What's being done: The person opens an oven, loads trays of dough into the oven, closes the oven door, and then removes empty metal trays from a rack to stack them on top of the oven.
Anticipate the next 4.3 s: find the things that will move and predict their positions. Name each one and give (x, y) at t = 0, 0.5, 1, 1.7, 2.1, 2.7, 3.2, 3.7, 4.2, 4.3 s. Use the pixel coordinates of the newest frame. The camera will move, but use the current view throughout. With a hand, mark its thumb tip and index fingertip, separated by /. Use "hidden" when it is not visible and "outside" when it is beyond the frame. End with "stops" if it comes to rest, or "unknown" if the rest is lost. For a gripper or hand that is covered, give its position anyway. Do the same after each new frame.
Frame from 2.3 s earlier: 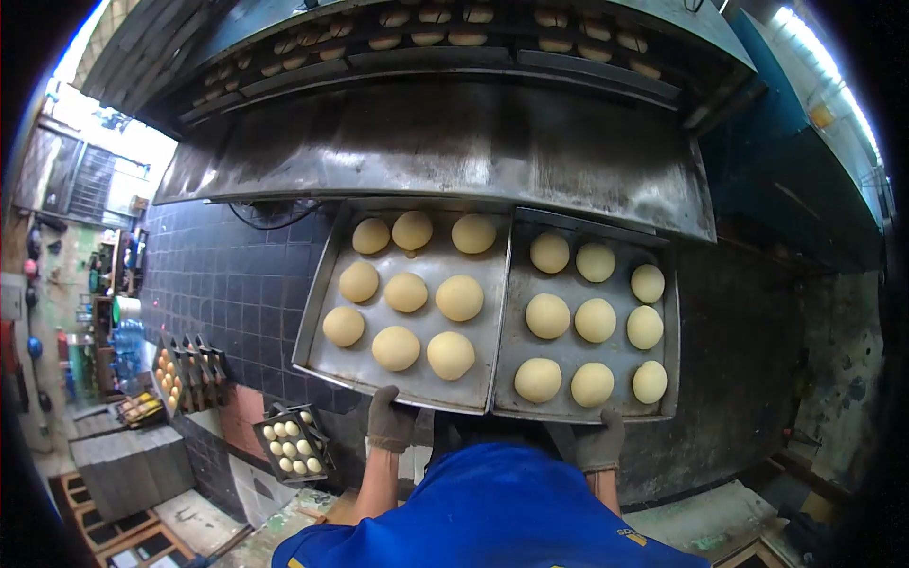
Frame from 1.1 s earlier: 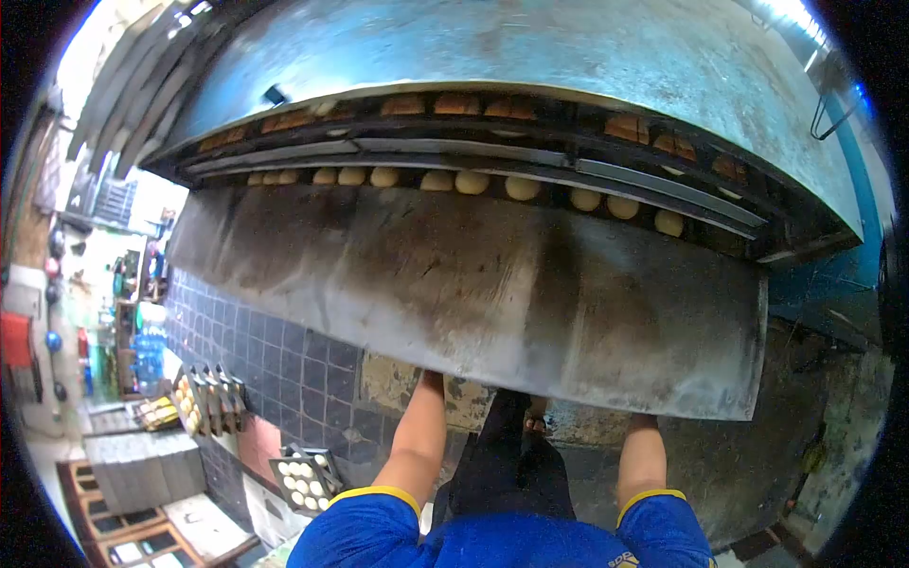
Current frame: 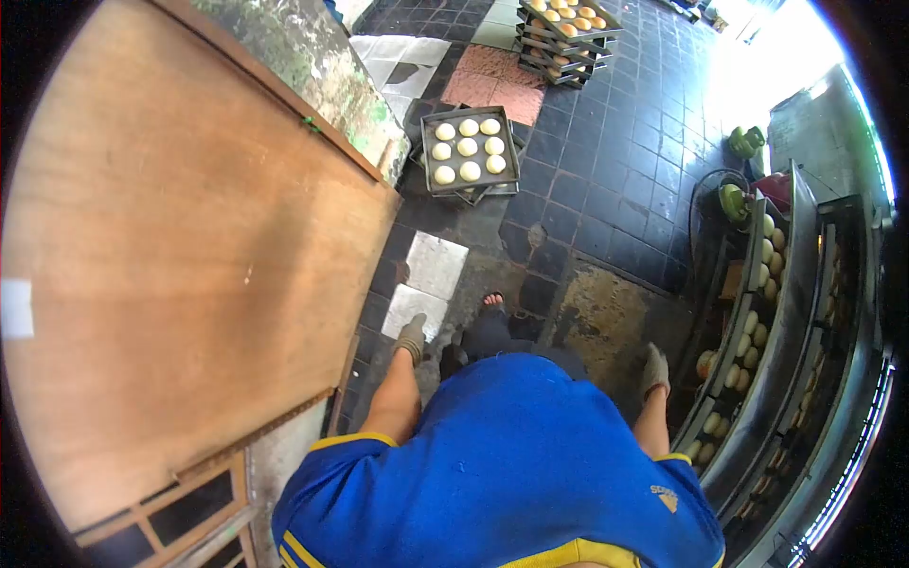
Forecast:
dark metal tray of nine dough balls: (467, 148) (467, 148) (467, 148) (478, 141) (551, 90) (764, 225) (783, 390) (785, 439) (819, 406) (831, 385)
metal tray of ten dough balls: (474, 195) (474, 195) (474, 195) (480, 102) (583, 34) (750, 118) (756, 355) (799, 471) stops
left hand: (422, 314)/(424, 325) (399, 190)/(404, 203) (414, 159)/(419, 165) (420, 144)/(425, 148) (469, 66)/(476, 73) (726, 124)/(726, 140) (801, 306)/(802, 308) (808, 357)/(804, 355) (823, 327)/(821, 325) (832, 306)/(830, 303)
right hand: (651, 344)/(647, 345) (571, 178)/(573, 189) (522, 151)/(527, 159) (532, 147)/(536, 150) (624, 136)/(628, 132) (768, 339)/(762, 335) (731, 468)/(727, 462) (720, 502)/(714, 495) (775, 465)/(766, 465) (788, 446)/(780, 445)

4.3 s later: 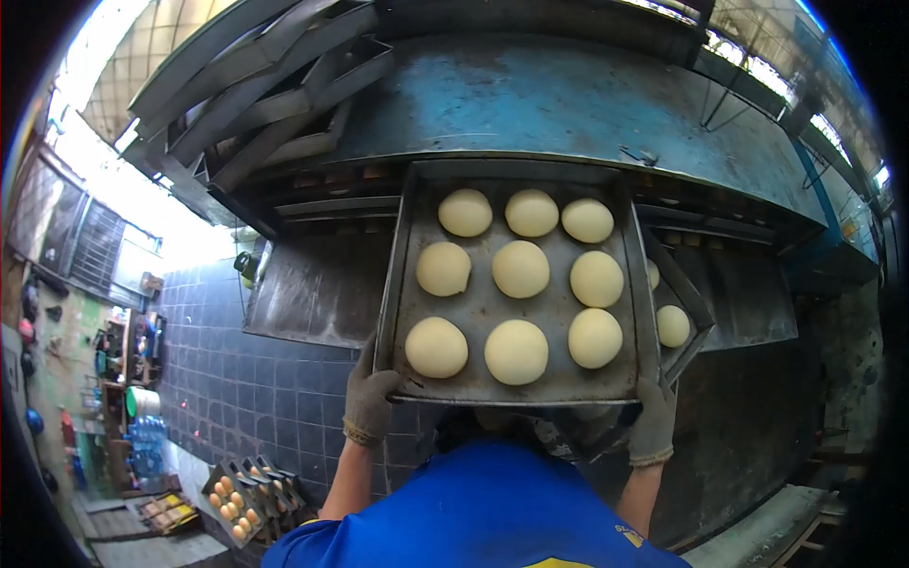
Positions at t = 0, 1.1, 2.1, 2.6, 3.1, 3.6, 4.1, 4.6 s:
dark metal tray of nine dough balls: (520, 274) (564, 294) (669, 243) (665, 186) hidden hidden hidden hidden
metal tray of ten dough balls: (676, 315) (676, 315) (676, 315) (676, 315) (614, 328) (672, 360) (769, 302) (758, 233)
left hand: (396, 376)/(386, 334) (387, 207)/(382, 193) (559, 312)/(551, 262) (582, 233)/(547, 209) (506, 391)/(498, 380) (628, 471)/(607, 443) (747, 381)/(728, 356) (771, 305)/(745, 292)
right hand: (648, 380)/(641, 365) (575, 267)/(612, 253) (728, 349)/(728, 334) (704, 213)/(704, 202) (702, 228)/(703, 216) (726, 388)/(714, 376) (804, 360)/(799, 344) (807, 265)/(804, 266)

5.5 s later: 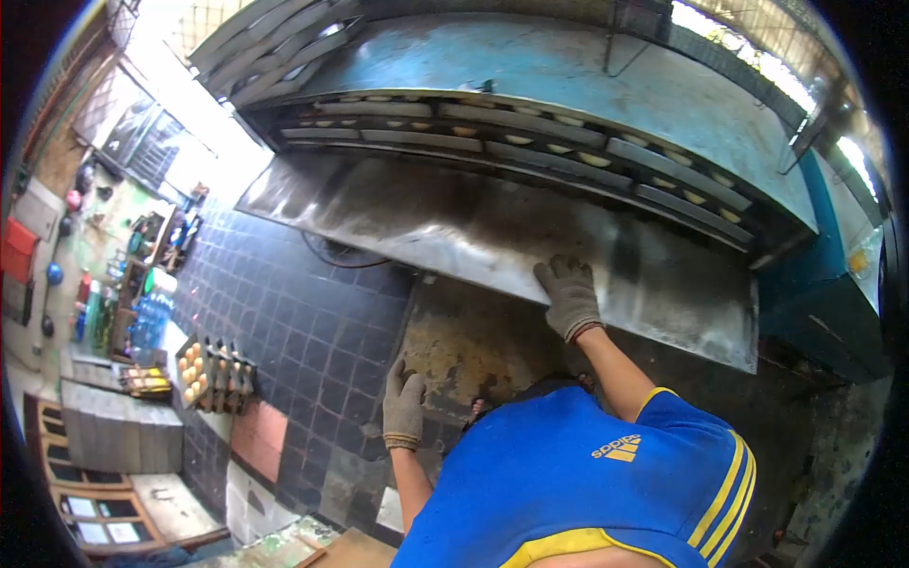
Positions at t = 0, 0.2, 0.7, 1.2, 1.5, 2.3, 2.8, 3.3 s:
metal tray of nine dough balls: hidden hidden (631, 262) (631, 262) (631, 262) (630, 260) (667, 323) (655, 321)
upper oven door: (490, 234) (477, 229) (447, 148) (457, 139) (443, 147) stops
left hand: (415, 378)/(401, 362) (370, 380)/(361, 367) (359, 300)/(359, 295) (349, 220)/(353, 220) (354, 217)/(366, 230) (383, 208)/(386, 209) (400, 202)/(408, 207) (381, 260)/(381, 268)
right hand: (549, 303)/(540, 268) (550, 294)/(529, 265) (584, 171)/(577, 137) (440, 77)/(462, 56) (435, 74)/(442, 62) (480, 140)/(506, 138) (596, 291)/(595, 307) (602, 250)/(606, 250)

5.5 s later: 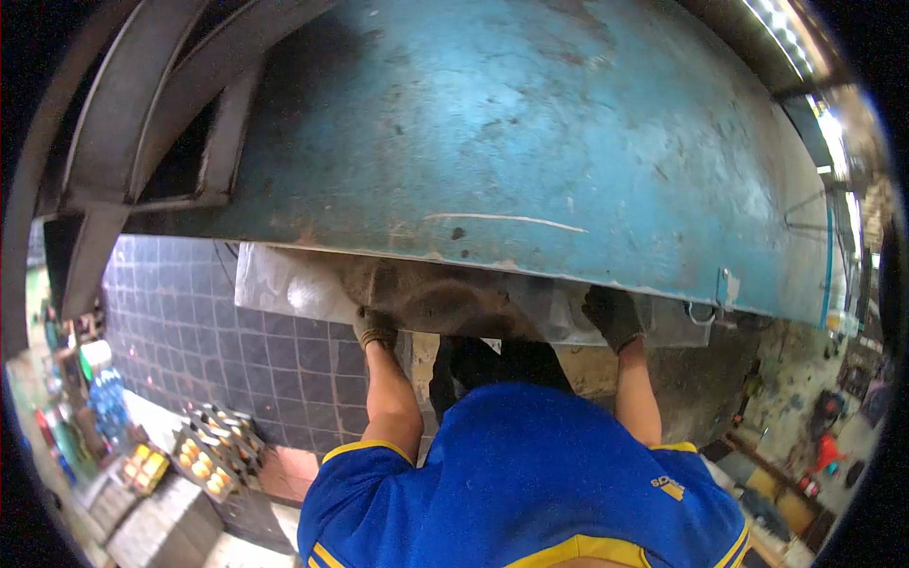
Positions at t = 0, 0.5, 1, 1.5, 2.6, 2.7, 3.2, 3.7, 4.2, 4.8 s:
lower oven door: (469, 301) (521, 276) (557, 289) (634, 357) hidden hidden hidden hidden hidden hidden
left hand: (387, 321)/(380, 314) (342, 256)/(365, 235) (426, 293)/(415, 277) (549, 404)/(549, 413) outside outside outside outside outside outside
right hand: (587, 311)/(594, 300) (612, 310)/(619, 289) (600, 304)/(596, 303) (544, 515)/(543, 505) outside outside outside outside outside outside

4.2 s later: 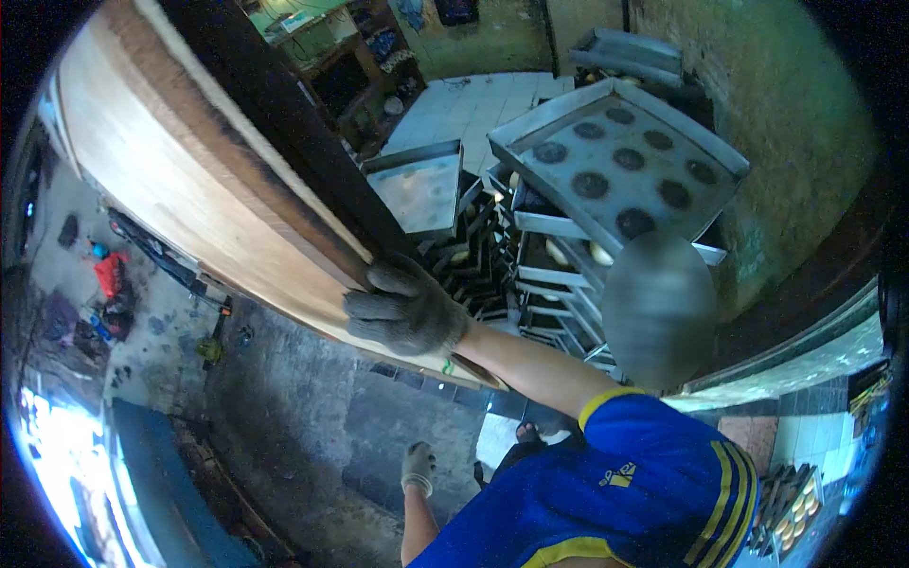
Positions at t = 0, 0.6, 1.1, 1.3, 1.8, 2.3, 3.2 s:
plywood door: (213, 220) (241, 261) (262, 256) (247, 269) (237, 287) (232, 263) (338, 355)
tall criss-cross stack of metal trays: (604, 199) (604, 199) (604, 199) (604, 199) (573, 237) (585, 262) (596, 252)
left hand: (425, 445)/(427, 443) (380, 356)/(356, 350) (322, 247)/(276, 254) (323, 271)/(279, 265) (317, 272)/(280, 266) (321, 276)/(283, 267) (399, 295)/(402, 256)
right hand: (375, 323)/(360, 328) (461, 388)/(451, 370) (571, 374)/(576, 356) (561, 372)/(568, 356) (525, 276)/(531, 258) (523, 280)/(534, 263) (521, 281)/(535, 265)

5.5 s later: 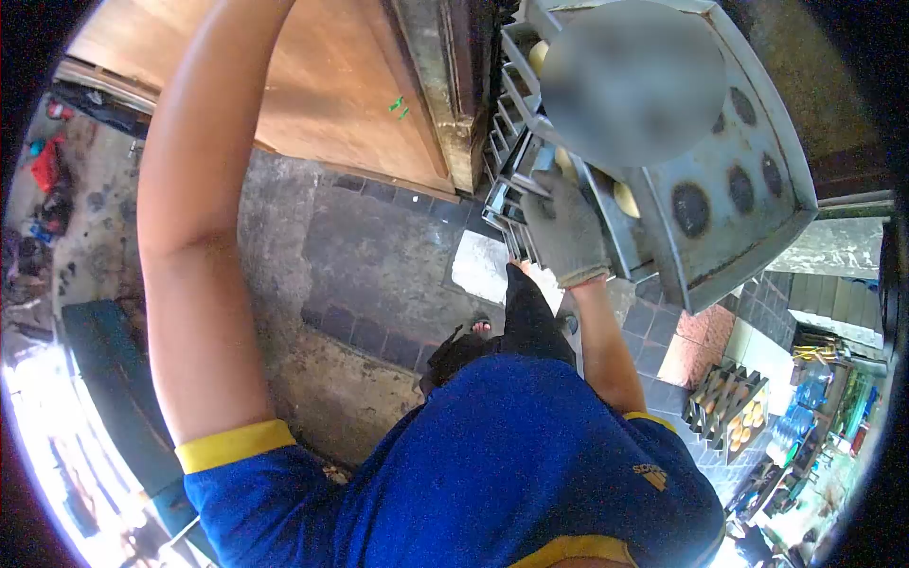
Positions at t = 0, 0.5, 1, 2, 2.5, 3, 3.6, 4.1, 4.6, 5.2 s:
tall criss-cross stack of metal trays: hidden hidden (607, 317) (693, 309) (699, 299) (680, 303) (608, 262) (561, 266) (620, 182) (651, 184)

